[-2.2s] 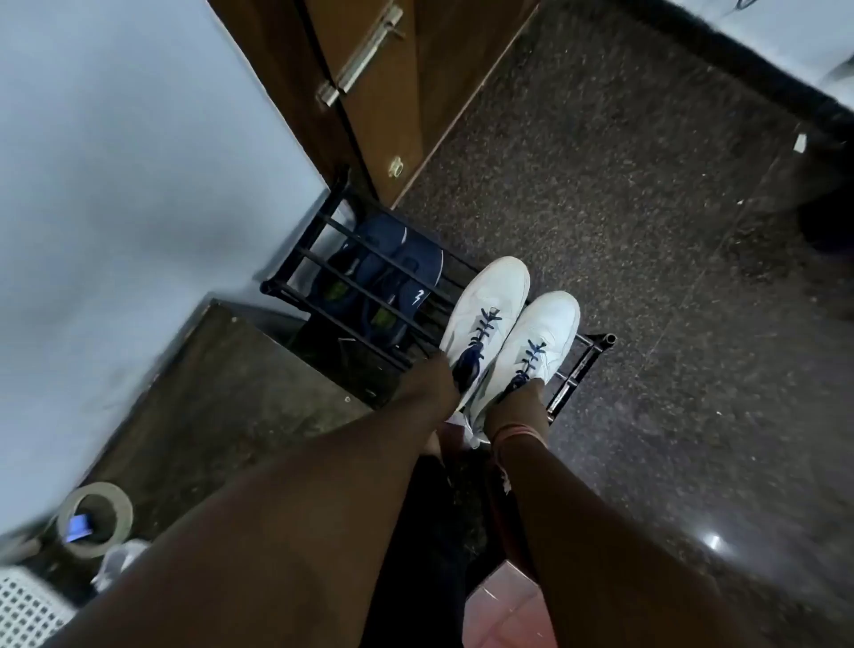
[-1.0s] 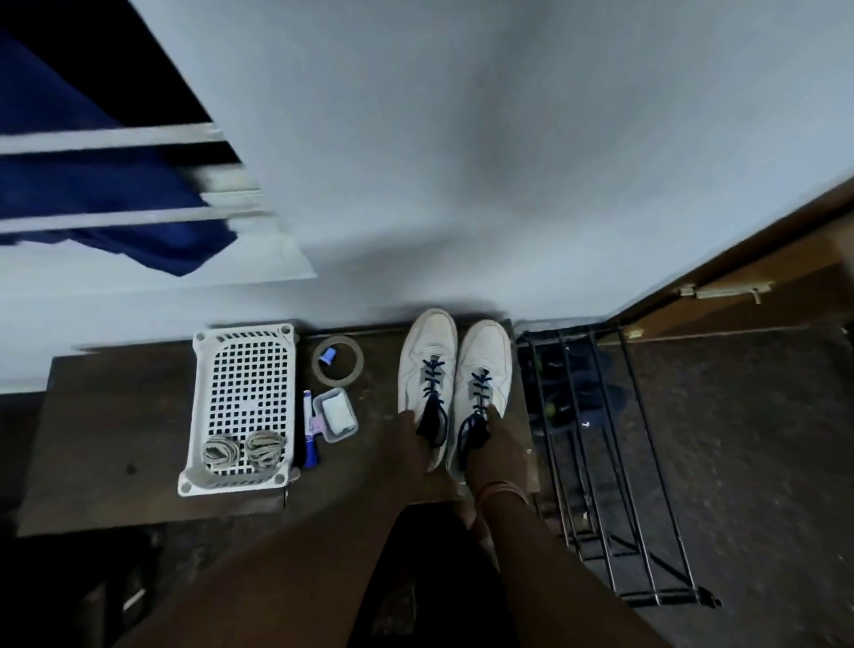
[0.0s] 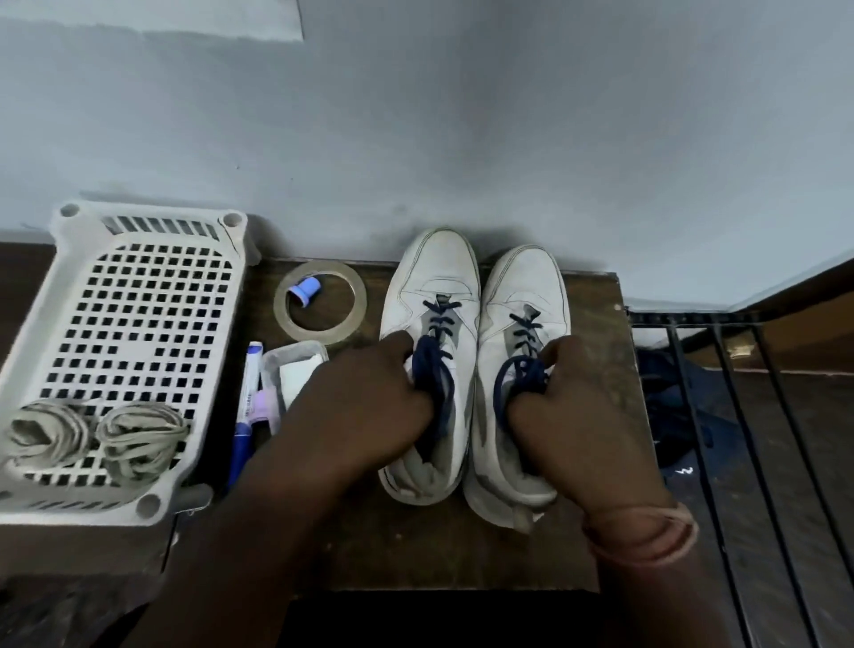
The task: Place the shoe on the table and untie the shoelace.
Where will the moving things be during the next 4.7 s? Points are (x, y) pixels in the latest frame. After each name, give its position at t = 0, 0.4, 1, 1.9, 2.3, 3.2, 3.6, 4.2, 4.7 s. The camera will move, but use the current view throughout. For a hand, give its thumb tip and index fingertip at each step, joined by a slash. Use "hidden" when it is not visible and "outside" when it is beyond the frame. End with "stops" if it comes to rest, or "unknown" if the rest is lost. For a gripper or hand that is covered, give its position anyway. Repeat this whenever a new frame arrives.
white sneaker: (432, 361) (426, 389) (423, 435) (432, 463) (432, 463) (422, 465) (428, 475) (435, 480) (436, 466)
white sneaker: (519, 378) (514, 423) (585, 456) (650, 491) stops
blue shoelace: (435, 347) (430, 359) (433, 395) (447, 429) (443, 420) (422, 391) (458, 437) (465, 394) (430, 389)
left hand: (415, 373)/(413, 367) (423, 377)/(403, 388) (421, 431)/(405, 458) (411, 459)/(421, 428) (420, 433)/(436, 431) (399, 441)/(399, 425) (444, 432)/(402, 406) (462, 421)/(452, 410) (412, 400)/(436, 392)
right hand: (519, 396)/(530, 365) (535, 390)/(540, 376) (636, 423)/(618, 423) (438, 487)/(452, 411) (446, 430)/(437, 402) (461, 363)/(471, 411) (613, 297)/(609, 329) (465, 414)/(463, 420) (442, 392)/(448, 420)

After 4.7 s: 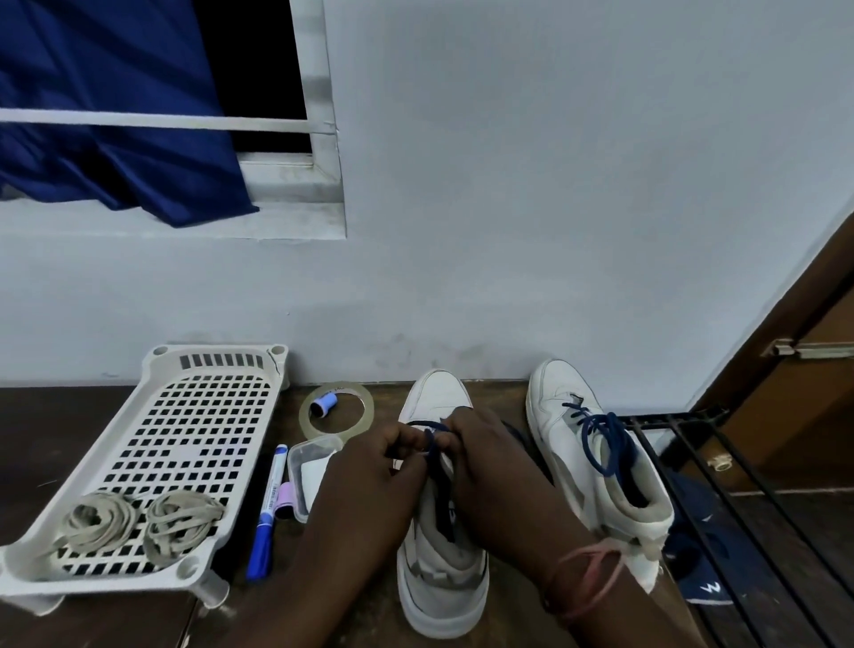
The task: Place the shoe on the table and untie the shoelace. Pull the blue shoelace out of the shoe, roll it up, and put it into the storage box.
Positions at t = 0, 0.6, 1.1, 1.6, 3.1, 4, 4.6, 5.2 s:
blue shoelace: (431, 438) (455, 423) (453, 438) (404, 403) (384, 394) (406, 406) (425, 405) (434, 427)
left hand: (418, 451)/(436, 441) (425, 457)/(446, 434) (395, 431)/(406, 408) (358, 382)/(340, 329) (454, 446)/(463, 434) (343, 356)/(353, 349) (389, 359)/(399, 362) (446, 428)/(413, 423)
right hand: (440, 444)/(447, 454) (458, 433)/(459, 438) (625, 311)/(607, 347) (477, 411)/(510, 381) (480, 437)/(486, 440) (479, 439)/(483, 450) (475, 435)/(477, 446) (446, 442)/(446, 442)

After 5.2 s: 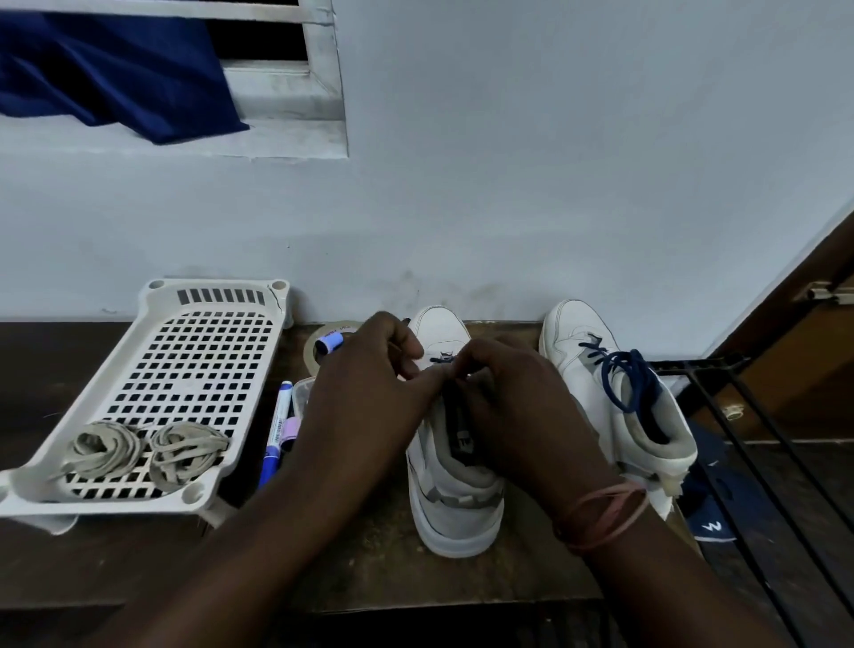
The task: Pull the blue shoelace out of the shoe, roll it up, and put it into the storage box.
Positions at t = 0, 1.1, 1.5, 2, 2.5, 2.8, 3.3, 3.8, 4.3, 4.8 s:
blue shoelace: (444, 362) (441, 370) (456, 378) (450, 367) (458, 377) (449, 365) (452, 359) (453, 376) (399, 352) (443, 363)
left hand: (457, 362)/(421, 357) (418, 371)/(411, 384) (417, 372)/(407, 382) (450, 369)/(438, 356) (436, 385)/(465, 367) (422, 337)/(425, 341) (404, 305)/(419, 312) (454, 391)/(479, 369) (302, 286)/(287, 267) (417, 377)/(420, 373)
right hand: (457, 377)/(456, 377) (463, 371)/(455, 377) (584, 275)/(570, 285) (460, 397)/(463, 373) (487, 378)/(486, 381) (490, 375)/(486, 382) (489, 372)/(485, 379) (486, 378)/(473, 378) (474, 383)/(449, 362) (497, 333)/(492, 337)

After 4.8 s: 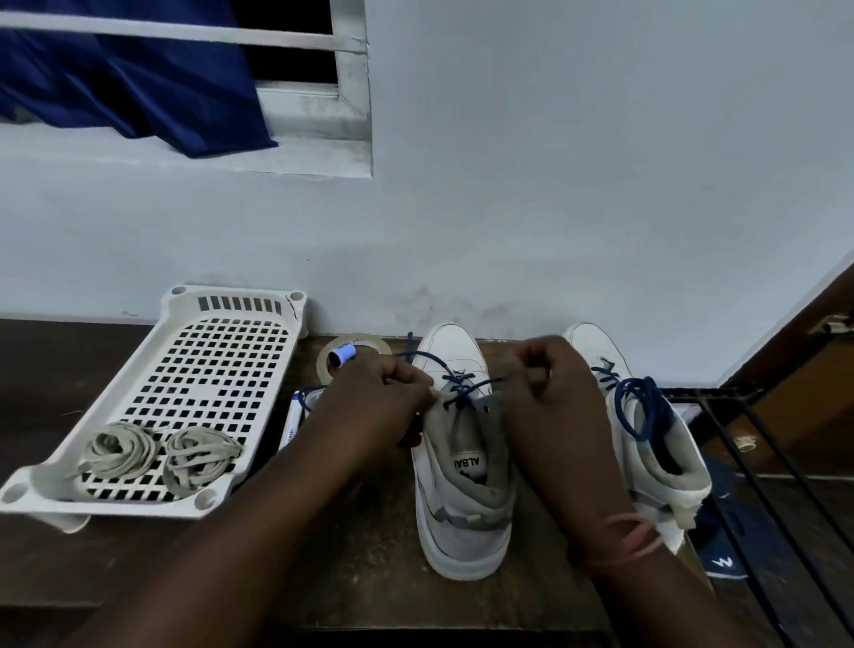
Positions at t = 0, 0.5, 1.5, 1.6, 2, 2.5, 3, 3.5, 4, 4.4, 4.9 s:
blue shoelace: (456, 381) (464, 385) (452, 379) (465, 384) (452, 388) (468, 390) (473, 390) (466, 390) (413, 372) (378, 378) (452, 381)
left hand: (429, 393)/(433, 390) (425, 395)/(436, 398) (444, 377)/(445, 376) (469, 370)/(453, 372) (433, 415)/(441, 392) (445, 375)/(443, 381) (451, 382)/(467, 382) (473, 402)/(470, 388) (332, 279)/(337, 275) (291, 283)/(298, 288) (435, 397)/(424, 397)
right hand: (511, 354)/(506, 357) (529, 349)/(516, 311) (469, 390)/(514, 333) (462, 411)/(495, 354) (506, 414)/(502, 415) (500, 409)/(495, 395) (496, 408)/(489, 393) (495, 407)/(484, 393) (493, 407)/(474, 385) (483, 404)/(456, 384) (481, 376)/(501, 392)

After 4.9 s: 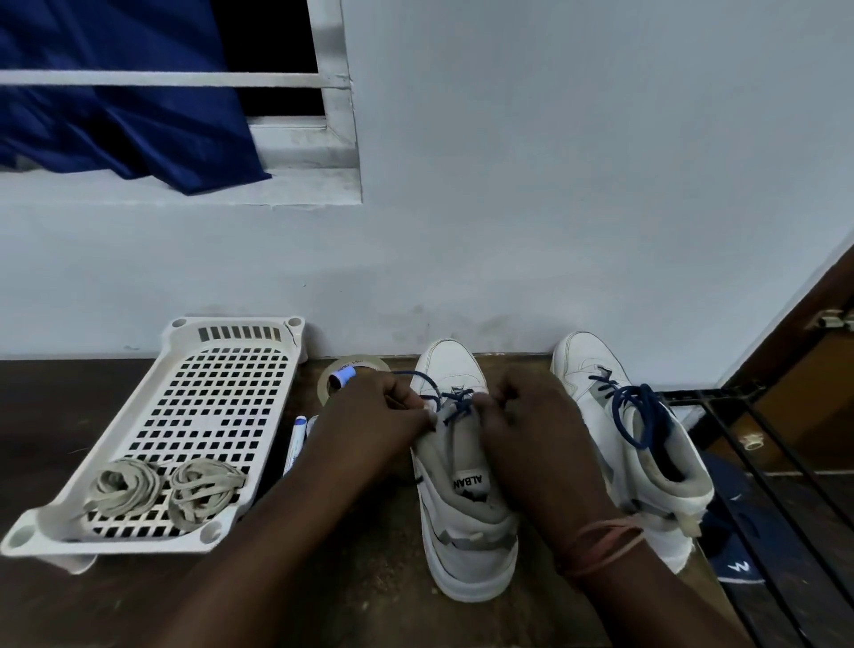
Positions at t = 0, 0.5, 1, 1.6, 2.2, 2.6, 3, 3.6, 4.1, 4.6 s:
blue shoelace: (451, 398) (466, 392) (460, 392) (463, 396) (463, 397) (472, 399) (484, 386) (465, 396) (455, 392) (441, 381)
left hand: (435, 416)/(424, 416) (432, 404)/(428, 420) (434, 404)/(431, 421) (435, 399)/(428, 422) (465, 416)/(446, 386) (441, 420)/(462, 401) (469, 407)/(467, 410) (463, 399)/(468, 382) (413, 349)/(412, 317) (396, 318)/(405, 322)
right hand: (479, 392)/(499, 407) (529, 336)/(523, 346) (497, 352)/(488, 373) (520, 339)/(510, 352) (478, 421)/(474, 410) stops

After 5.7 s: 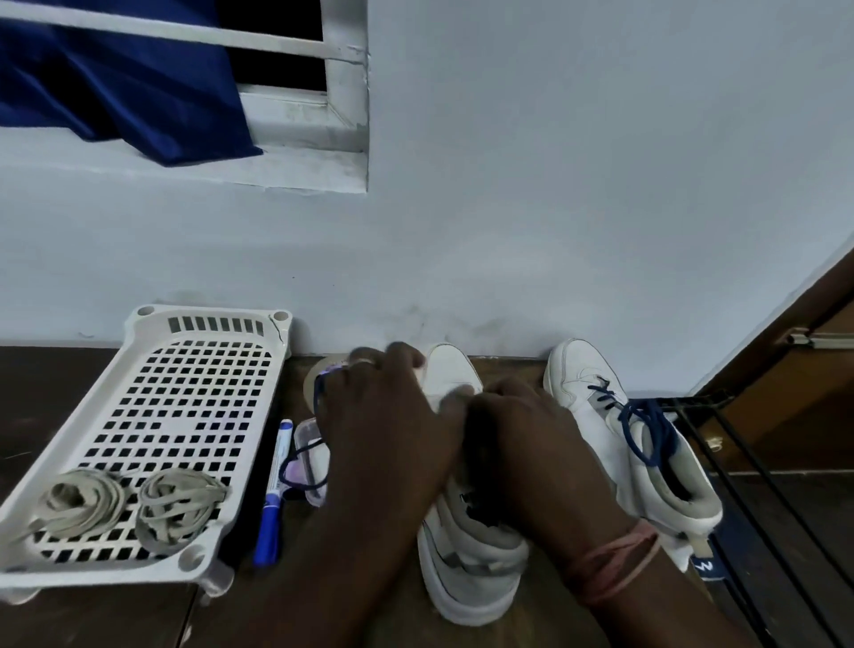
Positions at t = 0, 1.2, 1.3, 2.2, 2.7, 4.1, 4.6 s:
blue shoelace: (304, 461) (461, 410) (450, 412) (503, 416) (472, 408) (481, 403) (465, 400)
left hand: (463, 377)/(424, 360) (416, 429)/(444, 421) (418, 425)/(445, 419) (419, 415)/(440, 416) (426, 409)/(445, 404) (477, 413)/(471, 403) (454, 400)/(466, 375)
right hand: (467, 436)/(459, 422) (491, 411)/(469, 394) (461, 423)/(462, 414) (588, 312)/(578, 337) (505, 357)/(497, 369) (485, 413)/(476, 404) (487, 412)/(485, 392)

